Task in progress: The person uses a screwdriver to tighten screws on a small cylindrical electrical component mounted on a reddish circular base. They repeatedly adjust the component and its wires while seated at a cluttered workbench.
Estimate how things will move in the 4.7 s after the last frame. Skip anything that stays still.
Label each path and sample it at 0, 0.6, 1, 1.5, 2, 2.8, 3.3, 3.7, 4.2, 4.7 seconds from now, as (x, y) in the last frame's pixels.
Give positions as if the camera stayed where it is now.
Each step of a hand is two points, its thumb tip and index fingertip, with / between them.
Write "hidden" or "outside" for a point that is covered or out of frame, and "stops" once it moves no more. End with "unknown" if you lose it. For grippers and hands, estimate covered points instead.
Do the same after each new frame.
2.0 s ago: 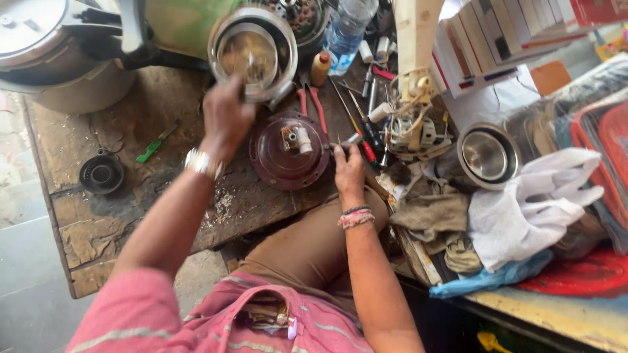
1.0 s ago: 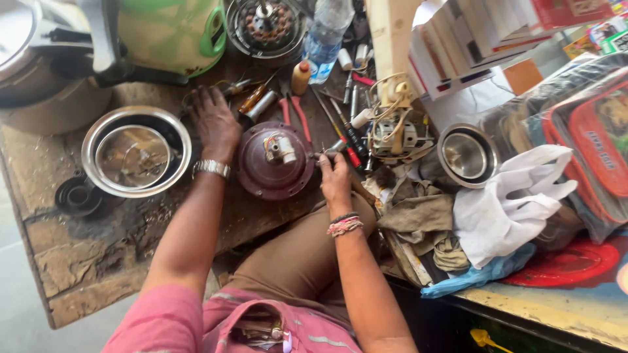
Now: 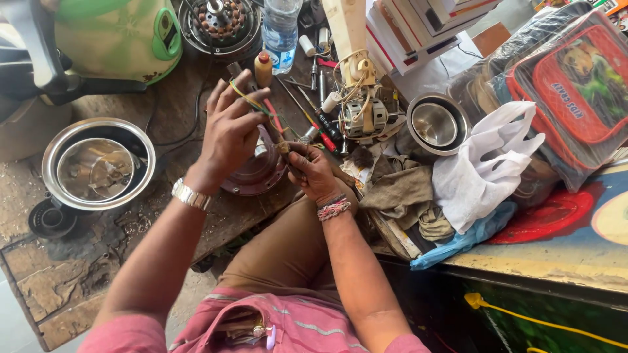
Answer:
brown metal fan downrod with wires: (260, 109) (259, 105) (269, 103) (256, 98) (261, 110) (219, 75) (219, 81) (244, 96) (226, 90) (236, 92)
small green-handled screwdriver: hidden hidden hidden (305, 170) hidden hidden (309, 154) (307, 154) hidden hidden
left hand: (254, 122)/(264, 121) (232, 52)/(235, 54) (226, 58)/(233, 62) (262, 92)/(265, 104) (263, 96)/(268, 108) (221, 66)/(228, 67) (235, 97)/(227, 87) (256, 114)/(237, 102) (237, 110)/(230, 83) (237, 115)/(242, 85)
right hand: (293, 153)/(282, 146) (297, 156)/(287, 146) (298, 151)/(290, 142) (307, 147)/(284, 148) (281, 158)/(280, 154) (284, 152)/(283, 141) (289, 146)/(288, 137) (288, 147)/(287, 138) (295, 147)/(293, 141) (278, 178)/(273, 173)

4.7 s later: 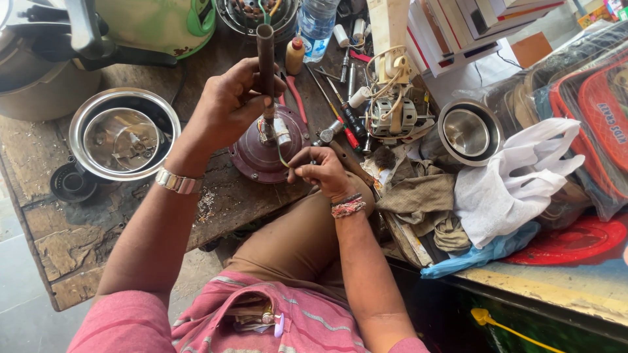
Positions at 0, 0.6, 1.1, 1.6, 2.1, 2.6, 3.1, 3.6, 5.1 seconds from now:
steel pot with small bowl nested inside: (126, 134) (126, 134) (126, 134) (126, 134) (126, 134) (126, 134) (131, 132) (138, 88) (146, 83)
brown metal fan downrod with wires: (267, 76) (266, 83) (273, 86) stops
small green-handled screwdriver: hidden (304, 153) (291, 157) (286, 155) (295, 162) (339, 160) (334, 163) (334, 166) hidden
left hand: (268, 99)/(277, 70) (275, 103)/(274, 85) (283, 104)/(278, 84) (283, 107)/(279, 91) (286, 110)/(280, 84) (229, 190)/(219, 178) (122, 168)/(153, 160) (136, 130)/(160, 124) (252, 190)/(253, 181)
right hand: (297, 169)/(292, 164) (283, 148)/(291, 143) (279, 146)/(282, 145) (268, 146)/(280, 143) (281, 148)/(283, 145) (329, 147)/(329, 146) (322, 150)/(323, 149) (319, 153)/(321, 151) (272, 188)/(262, 176)

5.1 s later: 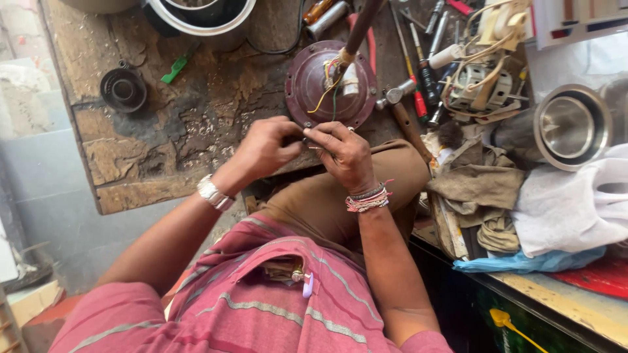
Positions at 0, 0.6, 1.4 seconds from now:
brown metal fan downrod with wires: (360, 29) (360, 29) (345, 12)
small green-handled screwdriver: hidden (371, 138) (371, 87)
left hand: (294, 143)/(297, 133) (305, 116)/(310, 108) (334, 61)/(341, 35)
right hand: (317, 146)/(310, 131) (351, 118)/(356, 105) (351, 74)/(357, 63)

